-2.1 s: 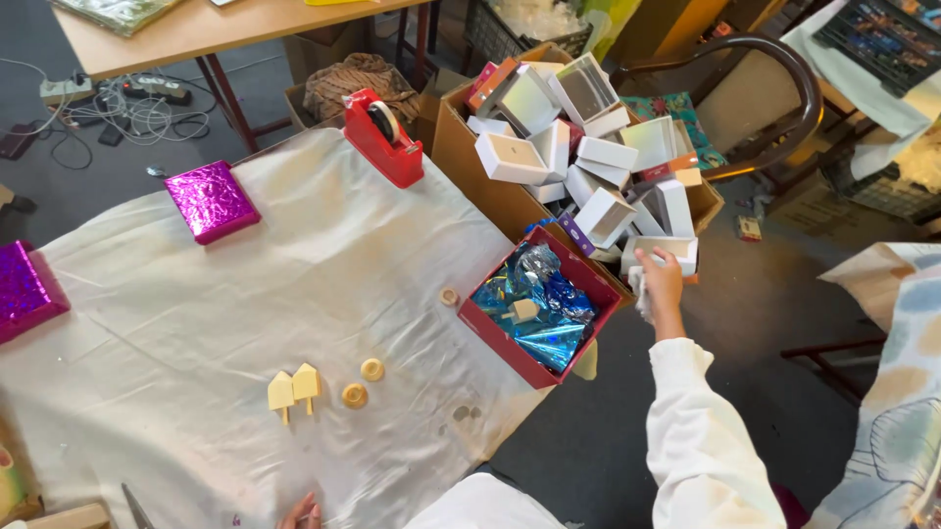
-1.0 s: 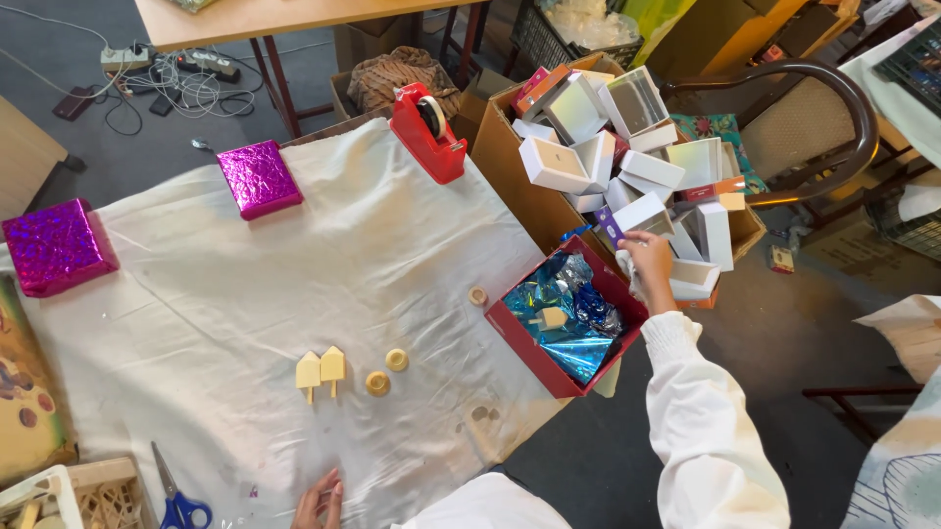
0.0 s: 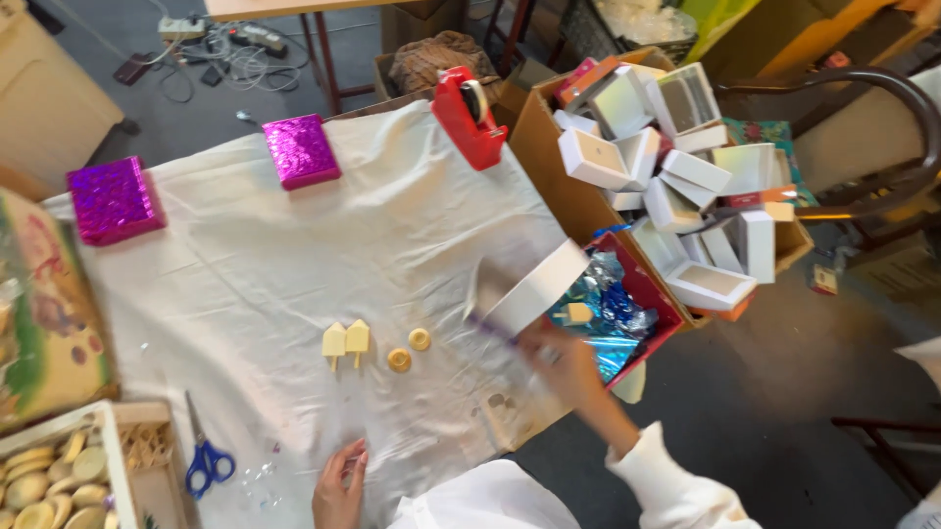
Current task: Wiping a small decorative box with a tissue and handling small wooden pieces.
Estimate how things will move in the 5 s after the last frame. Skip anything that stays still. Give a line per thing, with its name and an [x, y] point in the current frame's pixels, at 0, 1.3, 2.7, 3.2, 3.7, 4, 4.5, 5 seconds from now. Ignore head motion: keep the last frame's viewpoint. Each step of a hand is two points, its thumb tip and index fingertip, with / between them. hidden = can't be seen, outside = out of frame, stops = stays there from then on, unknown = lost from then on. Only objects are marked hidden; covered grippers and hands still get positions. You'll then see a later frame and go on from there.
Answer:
white tissue: hidden [637, 352] [417, 378] [416, 379] [411, 414] [426, 392] [396, 389] [393, 394]
small silver-lined box: [497, 301] [421, 381] [410, 396] [414, 392] stops
white box tray with beige inside: [538, 288] [670, 276] [584, 315] stops
left hand: [363, 456]/[357, 442] [416, 439]/[415, 421] [421, 427]/[364, 381] [422, 428]/[368, 379] [420, 429]/[367, 380] [423, 428]/[371, 381] [424, 428]/[371, 382] [420, 434]/[372, 382]
right hand: [524, 356]/[523, 342] [621, 323]/[628, 315] [430, 389]/[416, 361] [426, 388]/[411, 375] [423, 415]/[398, 410] [444, 391]/[433, 391] [413, 396]/[395, 390] [407, 405]/[390, 399]

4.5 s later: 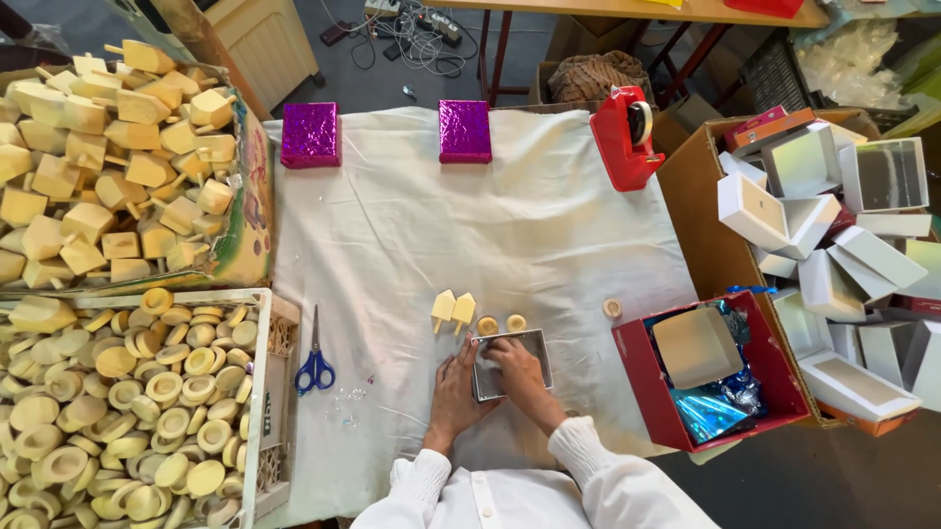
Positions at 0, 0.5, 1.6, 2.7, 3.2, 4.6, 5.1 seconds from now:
white tissue: [487, 357] [482, 361] [492, 366] [488, 374] [514, 352] hidden hidden
right hand: [500, 369]/[486, 357] [492, 375]/[478, 365] [490, 366]/[481, 358] [491, 383]/[482, 381] [516, 374]/[511, 357] [493, 373]/[484, 377] [512, 378]/[503, 349]

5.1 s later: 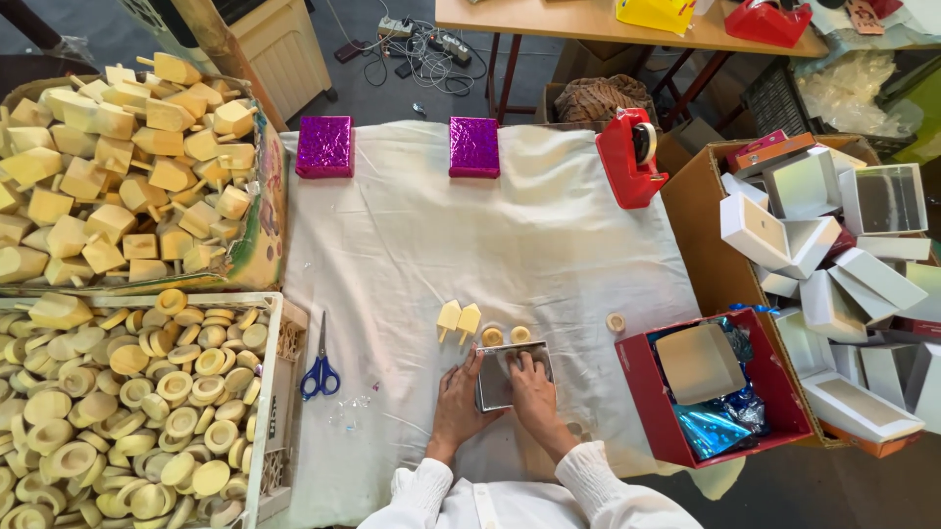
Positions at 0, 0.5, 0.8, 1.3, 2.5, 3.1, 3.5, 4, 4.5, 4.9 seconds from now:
white tissue: hidden [517, 385] hidden hidden hidden hidden [506, 376] [509, 364] stops
right hand: [517, 387]/[508, 357] [526, 389]/[524, 377] [491, 399]/[488, 401] [512, 377]/[514, 359] [494, 390]/[485, 389] [521, 379]/[521, 354] [507, 392]/[510, 382] [510, 373]/[513, 361] [492, 374]/[484, 364] [504, 400]/[491, 397]

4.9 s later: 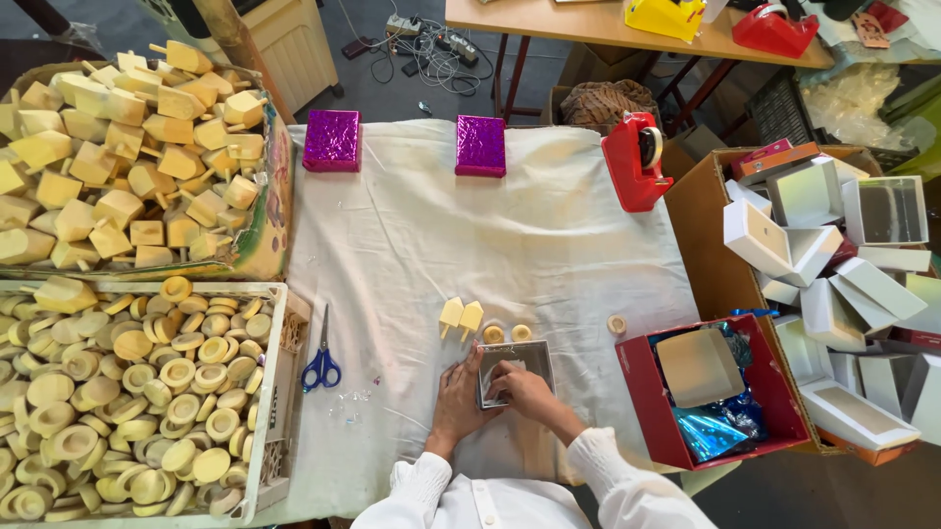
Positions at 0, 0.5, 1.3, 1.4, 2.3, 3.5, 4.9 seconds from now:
white tissue: [514, 368] [509, 375] [487, 378] [486, 378] [507, 381] [571, 391] [552, 408]
wooden dreidel: [451, 313] [451, 313] [451, 313] [451, 313] [451, 313] [451, 313] [491, 354]
left hand: [505, 411]/[475, 346] [505, 412]/[476, 348] [500, 409]/[475, 347] [500, 408]/[475, 347] [507, 408]/[475, 346] [468, 364]/[464, 356] [464, 360]/[463, 356]
right hand: [504, 399]/[491, 396] [514, 392]/[513, 387] [496, 384]/[482, 373] [494, 385]/[482, 372] [511, 378]/[518, 372] [587, 373]/[581, 374] [558, 381]/[554, 379]

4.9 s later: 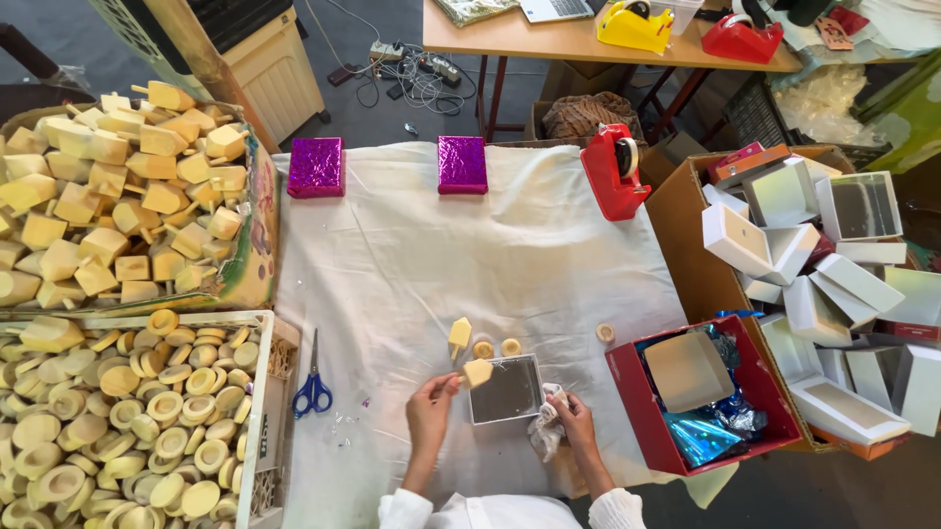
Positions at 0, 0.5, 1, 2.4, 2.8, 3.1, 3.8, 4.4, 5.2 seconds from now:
white tissue: [547, 423] [547, 426] [543, 415] [547, 389] [579, 404] [566, 400] [538, 409] [534, 408] [581, 454]
wooden dreidel: [460, 334] [460, 334] [460, 334] [460, 334] [460, 336] [457, 340] [466, 361] [513, 389] [521, 391]
left hand: [455, 380]/[453, 376] [488, 395]/[478, 396] [476, 396]/[464, 375] [458, 385]/[454, 382] [453, 356]/[447, 349] [448, 357]/[446, 356] [456, 360]/[451, 350] [502, 375]/[496, 371] [492, 390]/[477, 357]
right hand: [551, 396]/[547, 394] [551, 397]/[548, 396] [548, 396]/[547, 386] [531, 389]/[535, 376] [564, 401]/[568, 392] [552, 394]/[555, 384] [522, 409]/[528, 392] [511, 406]/[528, 376] [509, 414]/[511, 395]

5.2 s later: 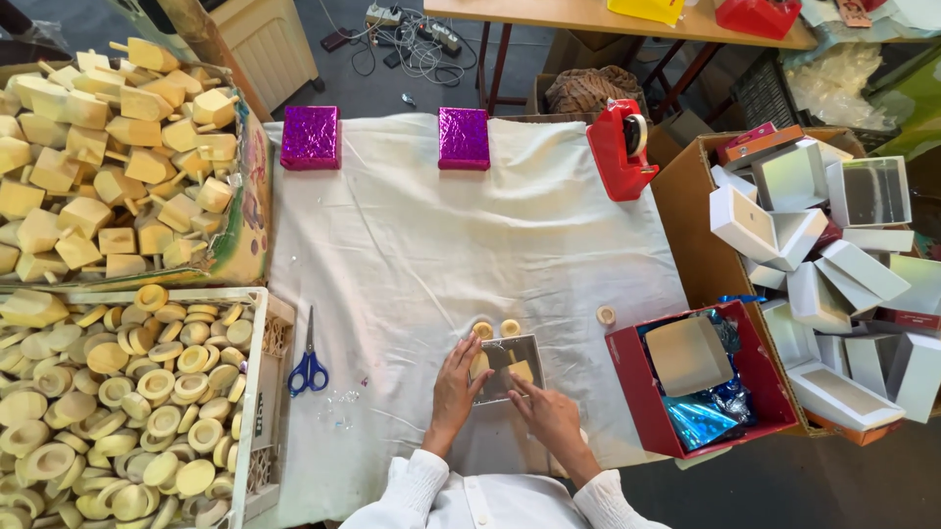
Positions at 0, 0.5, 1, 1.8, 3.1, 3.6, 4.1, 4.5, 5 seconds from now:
white tissue: [579, 436] hidden hidden [569, 310] [565, 354] [593, 385] [591, 403] [581, 389] [568, 372]
round wooden disc: [482, 331] [482, 331] [482, 331] [484, 334] [496, 383] [506, 389] stops
round wooden disc: [510, 328] [510, 328] [510, 328] [511, 332] [503, 361] stops
left hand: [492, 373]/[477, 339] [487, 371]/[477, 338] [490, 371]/[476, 337] [473, 334]/[489, 318] [496, 398]/[489, 374] [501, 396]/[501, 371] [500, 375]/[496, 365] [501, 377]/[503, 356] [486, 378]/[471, 347]
right hand: [509, 397]/[510, 377] [520, 391]/[521, 369] [536, 368]/[534, 357] [521, 326]/[511, 325] [509, 374]/[509, 358] [530, 383]/[523, 370] [540, 409]/[514, 393] [539, 404]/[513, 384] [556, 363]/[559, 349]

